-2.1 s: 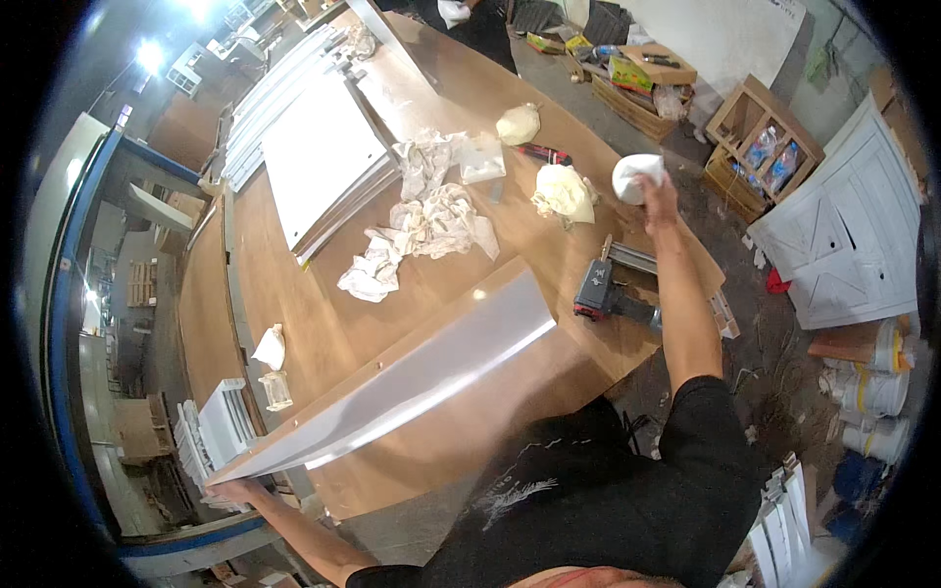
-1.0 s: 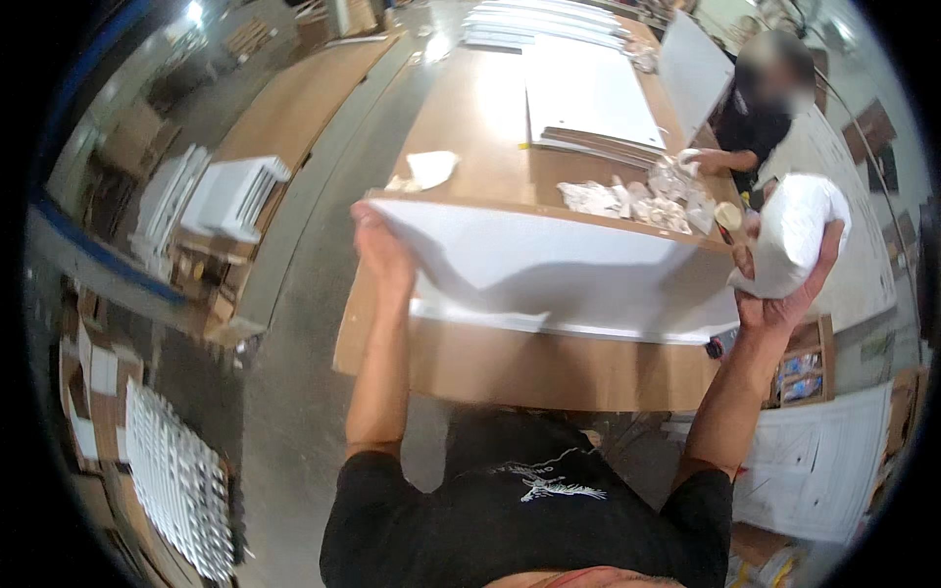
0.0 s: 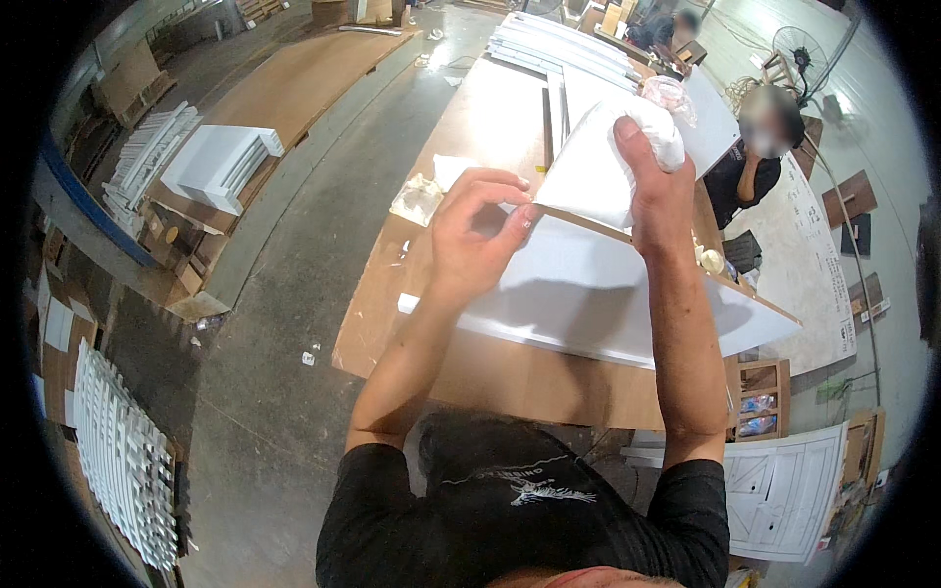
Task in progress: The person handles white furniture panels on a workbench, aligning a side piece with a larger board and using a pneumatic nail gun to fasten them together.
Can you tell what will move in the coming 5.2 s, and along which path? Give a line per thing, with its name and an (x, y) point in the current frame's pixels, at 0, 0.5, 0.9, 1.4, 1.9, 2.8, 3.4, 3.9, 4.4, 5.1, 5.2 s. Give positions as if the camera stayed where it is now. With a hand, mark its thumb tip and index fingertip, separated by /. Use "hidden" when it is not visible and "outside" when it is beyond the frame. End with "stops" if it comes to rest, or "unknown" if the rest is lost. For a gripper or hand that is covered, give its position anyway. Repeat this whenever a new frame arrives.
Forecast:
large white panel with one edge post: (588, 287) (577, 279) (576, 277) (575, 279) (585, 285) (606, 294) (616, 300) (622, 308) (628, 310) (637, 313) (639, 312)
white glue piping bag: (603, 159) (597, 151) (556, 138) (570, 142) (631, 166) (745, 240) (786, 282) (808, 303) (821, 315) (826, 327) (826, 327)
left hand: (527, 213)/(522, 197) (464, 179)/(494, 164) (461, 183)/(485, 180) (460, 187)/(485, 187) (458, 190)/(484, 189) (444, 189)/(468, 185) (450, 186)/(453, 181) (431, 185)/(432, 183) (424, 183)/(426, 181) (446, 180)/(435, 178) (448, 180)/(439, 176)
right hand: (615, 123)/(614, 116) (628, 104)/(615, 99) (564, 93)/(569, 95) (576, 101)/(584, 100) (648, 131)/(648, 127) (769, 221)/(762, 219) (807, 269)/(800, 270) (828, 292)/(822, 296) (839, 305)/(833, 310) (844, 319)/(839, 326) (843, 320)/(839, 327)

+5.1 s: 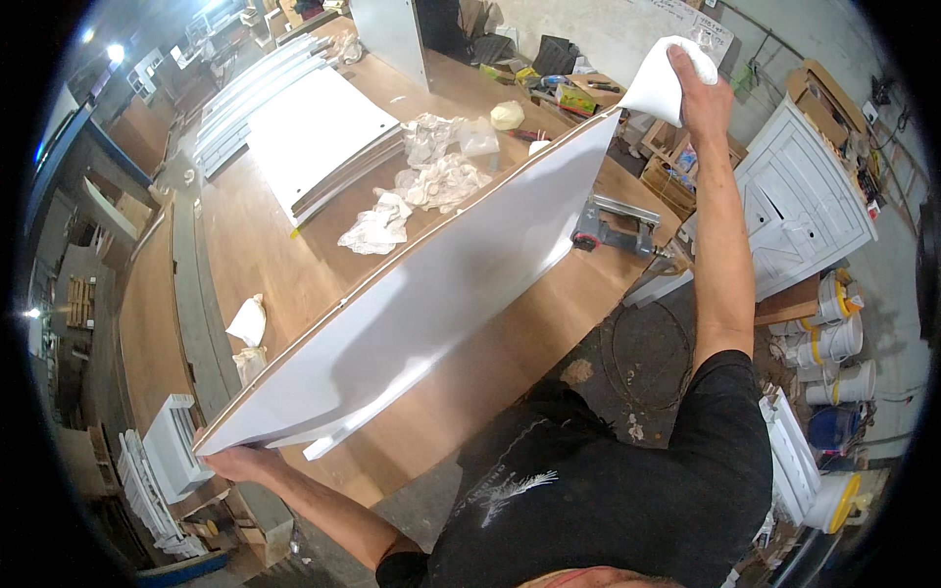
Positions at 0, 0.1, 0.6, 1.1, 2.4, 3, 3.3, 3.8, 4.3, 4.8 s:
large white panel with one edge post: (438, 291) (439, 289) (443, 290) (442, 301) (374, 342) (368, 361) (370, 367) (369, 364) (361, 367) (357, 362)
white glue piping bag: (660, 79) (661, 79) (674, 146) (630, 169) hidden hidden hidden hidden hidden hidden
left hand: (196, 436)/(201, 423) (196, 436)/(200, 421) (199, 437)/(201, 424) (197, 445)/(197, 436) (205, 457)/(209, 428) (203, 475)/(210, 445) (203, 475)/(211, 450) (212, 482)/(214, 458) (204, 472)/(213, 445) (217, 451)/(224, 429)
right hand: (674, 50)/(679, 58) (674, 50)/(679, 59) (704, 133)/(676, 123) (646, 163)/(621, 162) (598, 138)/(598, 134) (597, 144)/(596, 137) (600, 145)/(599, 138) (599, 147)/(598, 141) (598, 142)/(597, 136) (600, 140)/(595, 133)

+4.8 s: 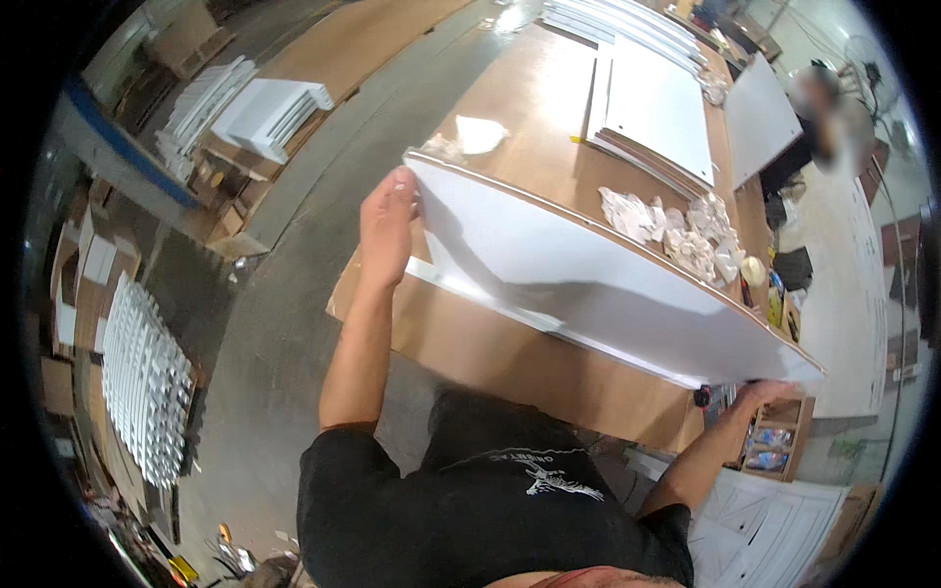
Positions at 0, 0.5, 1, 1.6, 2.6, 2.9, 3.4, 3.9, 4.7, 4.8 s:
large white panel with one edge post: (573, 282) (621, 304) (640, 344) (499, 333) hidden hidden hidden hidden (597, 277) (601, 277)
long white post with dowels: hidden hidden hidden hidden outside outside outside outside (714, 475) (713, 462)
left hand: (401, 173)/(422, 170) (332, 159)/(346, 153) (327, 155)/(355, 147) (308, 152)/(324, 155) unknown
right hand: (792, 367)/(792, 359) (774, 369)/(766, 350) (724, 376)/(709, 369) (727, 376)/(716, 378) (575, 504)/(568, 500) (555, 565)/(553, 560) outside outside (619, 459)/(621, 461) (616, 441)/(623, 448)

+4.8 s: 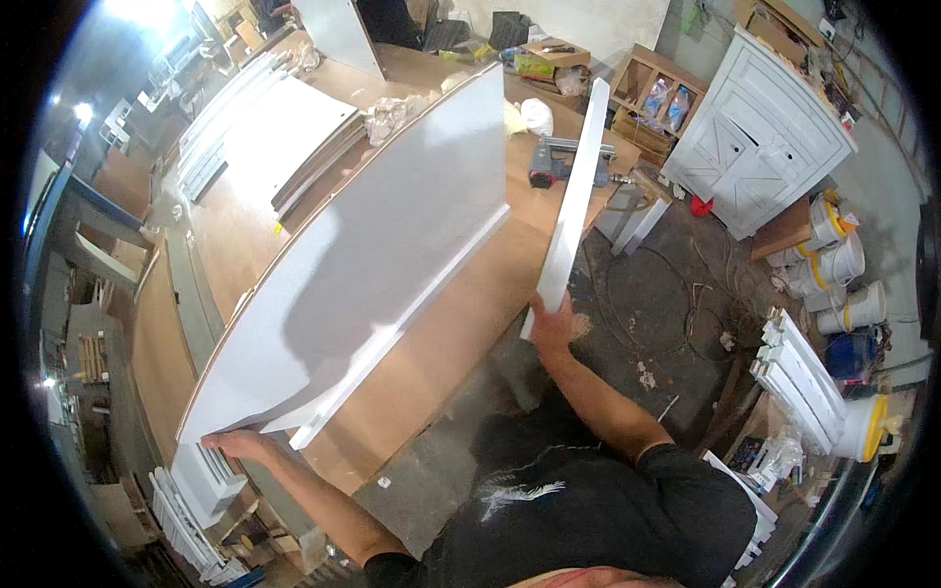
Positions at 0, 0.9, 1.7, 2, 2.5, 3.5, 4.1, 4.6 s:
large white panel with one edge post: (368, 265) (380, 295) (350, 298) (350, 290) (343, 291) (334, 309) (320, 314) (325, 313)
long white post with dowels: (575, 203) (529, 204) (324, 119) (418, 142) (263, 170) (166, 286) (281, 144) (207, 355)
left hand: (202, 441)/(208, 420) (204, 442)/(209, 438) (211, 429)/(226, 411) (193, 442)/(200, 425) (174, 450)/(174, 414) (171, 433)/(173, 407) (174, 449)/(165, 437) (369, 399)/(341, 374)
right hand: (533, 294)/(553, 285) (574, 191)/(552, 171) (511, 218)/(480, 191) (469, 94)/(401, 95) (396, 186)/(378, 216) (341, 186)/(278, 153) (290, 18)/(214, 71) (360, 68)/(271, 61)

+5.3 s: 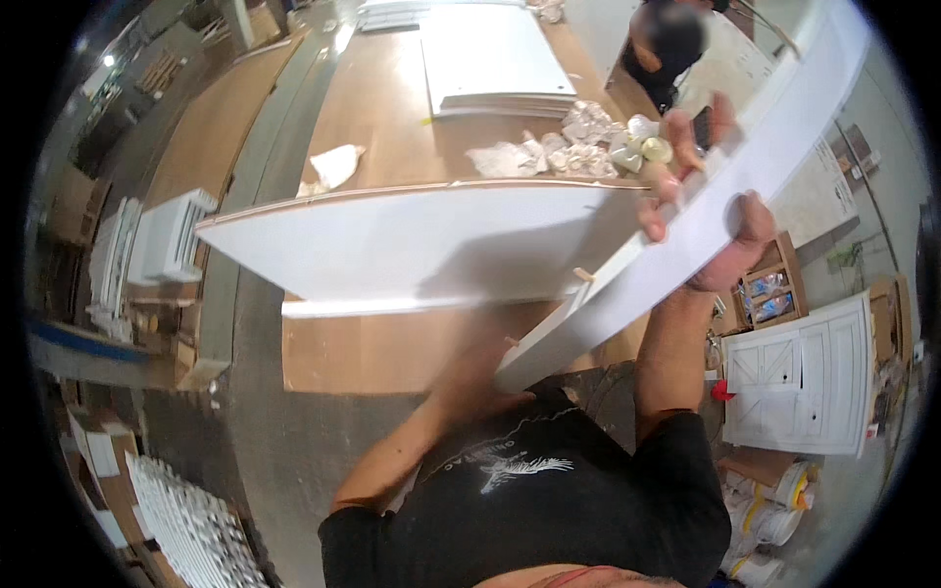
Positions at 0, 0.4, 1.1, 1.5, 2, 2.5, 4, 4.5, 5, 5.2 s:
large white panel with one edge post: (434, 247) (434, 247) (452, 234) (444, 231) (441, 232) (433, 232) (435, 243) (431, 240) (479, 239) (502, 243)
long white post with dowels: (706, 213) (649, 158) (437, 75) (347, 106) (338, 129) (340, 139) (370, 156) (392, 157) (469, 162) (510, 155)
left hand: (525, 390)/(515, 343) (557, 371)/(547, 338) (219, 225)/(187, 220) (207, 223)/(223, 200) (208, 228)/(223, 209) (202, 229)/(223, 214) (205, 227)/(223, 205) (208, 228)/(228, 207) (344, 175)/(304, 155) (339, 163)/(298, 160)
right hand: (760, 203)/(707, 94) (634, 185)/(624, 160) (652, 159)/(619, 52) (477, 120)/(430, 46) (471, 140)/(428, 74) (483, 147)/(446, 78) (501, 182)/(459, 109) (501, 180)/(465, 113) (590, 83)/(583, 58) (664, 56)/(661, 52)

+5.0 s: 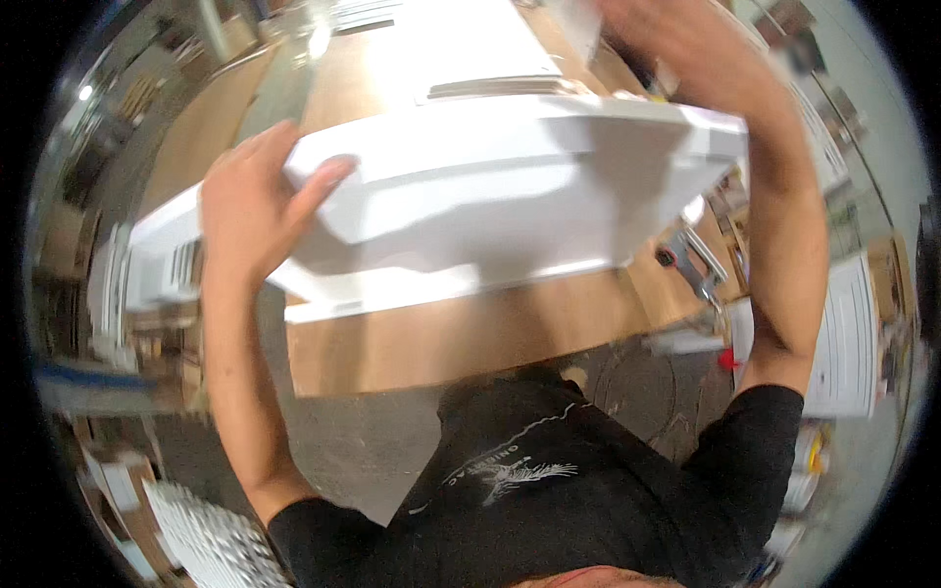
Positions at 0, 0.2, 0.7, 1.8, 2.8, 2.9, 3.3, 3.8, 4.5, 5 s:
large white panel with one edge post: (478, 220) (517, 219) (515, 221) (556, 381) (485, 373) (484, 368) (483, 365) (510, 360) (496, 363) (488, 333)
long white post with dowels: (463, 140) (503, 130) (507, 141) (565, 474) (499, 461) (498, 464) (495, 463) (534, 452) (513, 459) (502, 440)
left hand: (336, 165)/(293, 150) (330, 154)/(287, 156) (329, 167)/(282, 175) (434, 513)/(456, 466) (445, 490)/(406, 485) (419, 483)/(393, 488) (387, 471)/(396, 464) (374, 473)/(386, 461) (354, 415)/(358, 427) (301, 399)/(322, 389)
right hand: (579, 52)/(567, 30) (647, 23)/(642, 20) (619, 64)/(615, 57) (692, 409)/(672, 394) (651, 391)/(641, 391) (654, 389)/(643, 390) (656, 390)/(645, 393) (661, 392)/(653, 388) (658, 380)/(648, 382) (684, 316)/(673, 312)

